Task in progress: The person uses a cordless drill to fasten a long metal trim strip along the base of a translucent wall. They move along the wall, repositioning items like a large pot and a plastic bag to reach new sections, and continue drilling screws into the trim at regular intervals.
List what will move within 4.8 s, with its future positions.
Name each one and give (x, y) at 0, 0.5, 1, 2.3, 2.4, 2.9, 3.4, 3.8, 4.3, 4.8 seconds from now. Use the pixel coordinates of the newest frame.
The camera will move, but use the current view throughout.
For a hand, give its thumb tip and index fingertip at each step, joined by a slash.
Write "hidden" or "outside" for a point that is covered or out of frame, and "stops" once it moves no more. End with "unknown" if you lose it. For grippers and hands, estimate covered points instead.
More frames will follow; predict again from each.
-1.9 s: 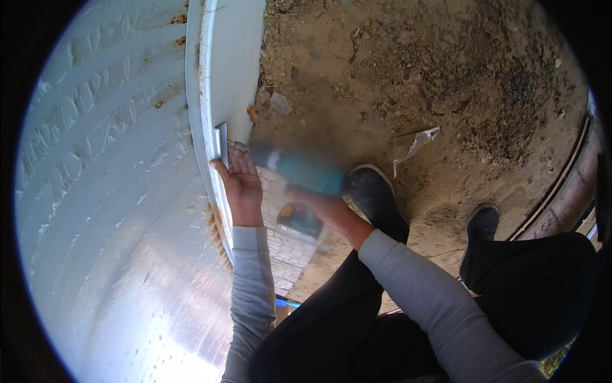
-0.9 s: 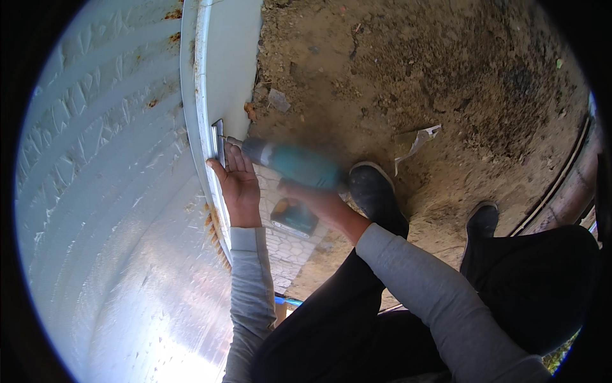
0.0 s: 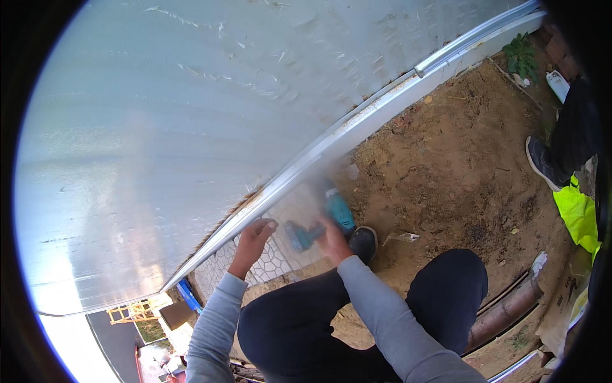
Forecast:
teal cordless drill: (335, 213) (337, 219) (336, 228) (337, 227) (337, 227) (337, 229) (337, 231) (337, 229) stops
left hand: (274, 223)/(276, 221) (332, 184)/(331, 175) (329, 183)/(323, 176) stops
right hand: (318, 216)/(318, 214) (317, 223)/(316, 219) (317, 229)/(317, 222) (318, 225)/(323, 215) (318, 225)/(325, 214) (318, 227)/(323, 216) (317, 228)/(321, 220) (319, 225)/(322, 219) (317, 229)/(321, 220) (320, 223)/(322, 217)

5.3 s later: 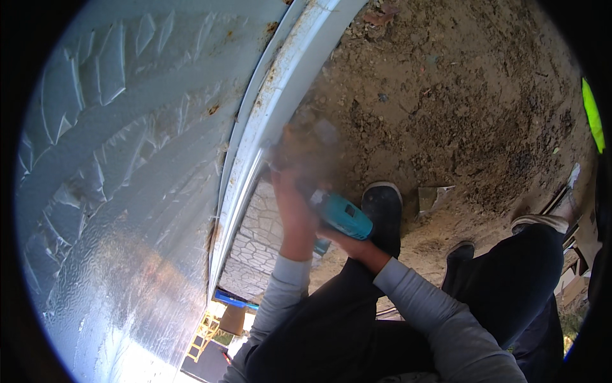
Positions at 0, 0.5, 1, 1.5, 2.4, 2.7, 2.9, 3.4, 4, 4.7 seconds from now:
left hand: (295, 170)/(279, 152) (297, 170)/(276, 149) (294, 170)/(276, 153) (290, 169)/(289, 157) (294, 171)/(278, 155) (295, 171)/(277, 155) (294, 169)/(277, 154) (297, 171)/(275, 153) (295, 169)/(297, 156) (309, 177)/(287, 157)

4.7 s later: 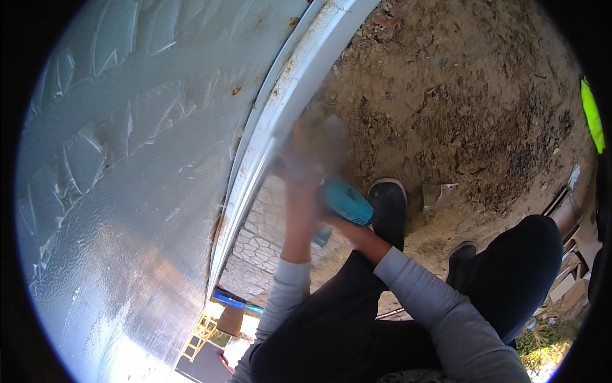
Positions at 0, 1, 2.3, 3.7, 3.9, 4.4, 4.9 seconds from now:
teal cordless drill: (342, 200) (333, 183) hidden hidden outside outside outside
left hand: (317, 170)/(296, 151) outside outside outside outside outside outside
right hand: (317, 215)/(313, 197) (317, 203)/(315, 204) outside outside outside outside outside

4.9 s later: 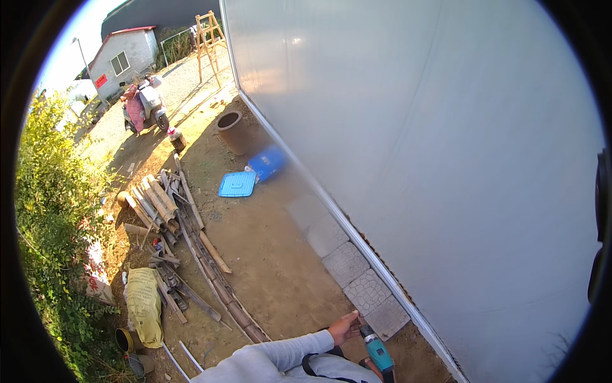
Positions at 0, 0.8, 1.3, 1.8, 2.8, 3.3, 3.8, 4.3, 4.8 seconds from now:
teal cordless drill: (378, 351) (370, 357) (394, 375) outside outside outside outside outside (427, 379)
left hand: (357, 312)/(361, 317) (369, 315)/(373, 319) (409, 332)/(410, 337) (430, 348)/(429, 354) (458, 368)/(455, 372) (452, 374)/(449, 378) (464, 378)/(459, 381) outside (427, 351)/(428, 353)
right hand: (366, 353)/(367, 357) (368, 372)/(375, 360) outside/(400, 377) outside outside outside outside outside (425, 377)/(420, 376)

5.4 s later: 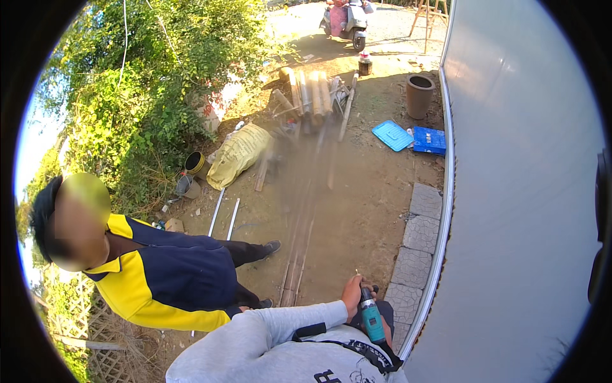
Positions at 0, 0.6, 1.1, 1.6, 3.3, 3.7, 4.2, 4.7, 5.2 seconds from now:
teal cordless drill: (372, 320) (387, 210) (393, 131) (356, 104) (304, 180) (271, 199) (231, 229) (278, 222) (285, 213)
long metal trim strip: (213, 222) (213, 222) (213, 222) (213, 222) (213, 222) (213, 222) (213, 222) (213, 222) (201, 278)
left hand: (362, 276)/(366, 280) (355, 177)/(360, 181) (365, 113)/(370, 116) (324, 110)/(330, 108) (321, 214)/(317, 211) (273, 238)/(268, 230) (228, 249)/(230, 239) (269, 221)/(282, 224) (298, 201)/(308, 201)
right hand: (368, 323)/(369, 320) (393, 213)/(384, 207) (395, 132)/(390, 132) (362, 98)/(354, 100) (306, 173)/(309, 182) (272, 192)/(271, 199) (225, 210)/(222, 221) (225, 197)/(225, 196) (217, 222)/(209, 223)

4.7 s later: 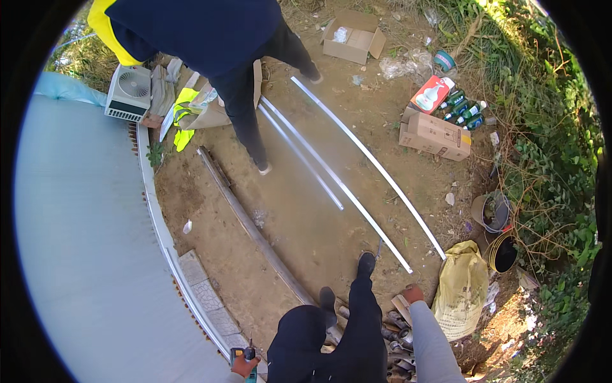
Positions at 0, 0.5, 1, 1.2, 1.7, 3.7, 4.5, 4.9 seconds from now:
teal cordless drill: (246, 364) (265, 363) (281, 362) (288, 361) (266, 336) (150, 284) (94, 184) (93, 154)
long metal trim strip: (376, 162) (363, 139) (350, 152) (328, 131) (210, 86) (147, 169) stops
left hand: (258, 359)/(252, 358) (280, 366)/(277, 366) (293, 362)/(288, 363) (299, 354)/(297, 359) (260, 322)/(267, 324) (150, 283)/(152, 282) (93, 179)/(97, 182) (89, 154)/(94, 152)
right hand: (400, 291)/(405, 287) (412, 220)/(421, 207) (405, 243)/(406, 242) (404, 259)/(410, 257) (274, 211)/(284, 195) (121, 199)/(123, 199) (104, 172)/(106, 169) (97, 158)/(99, 153)

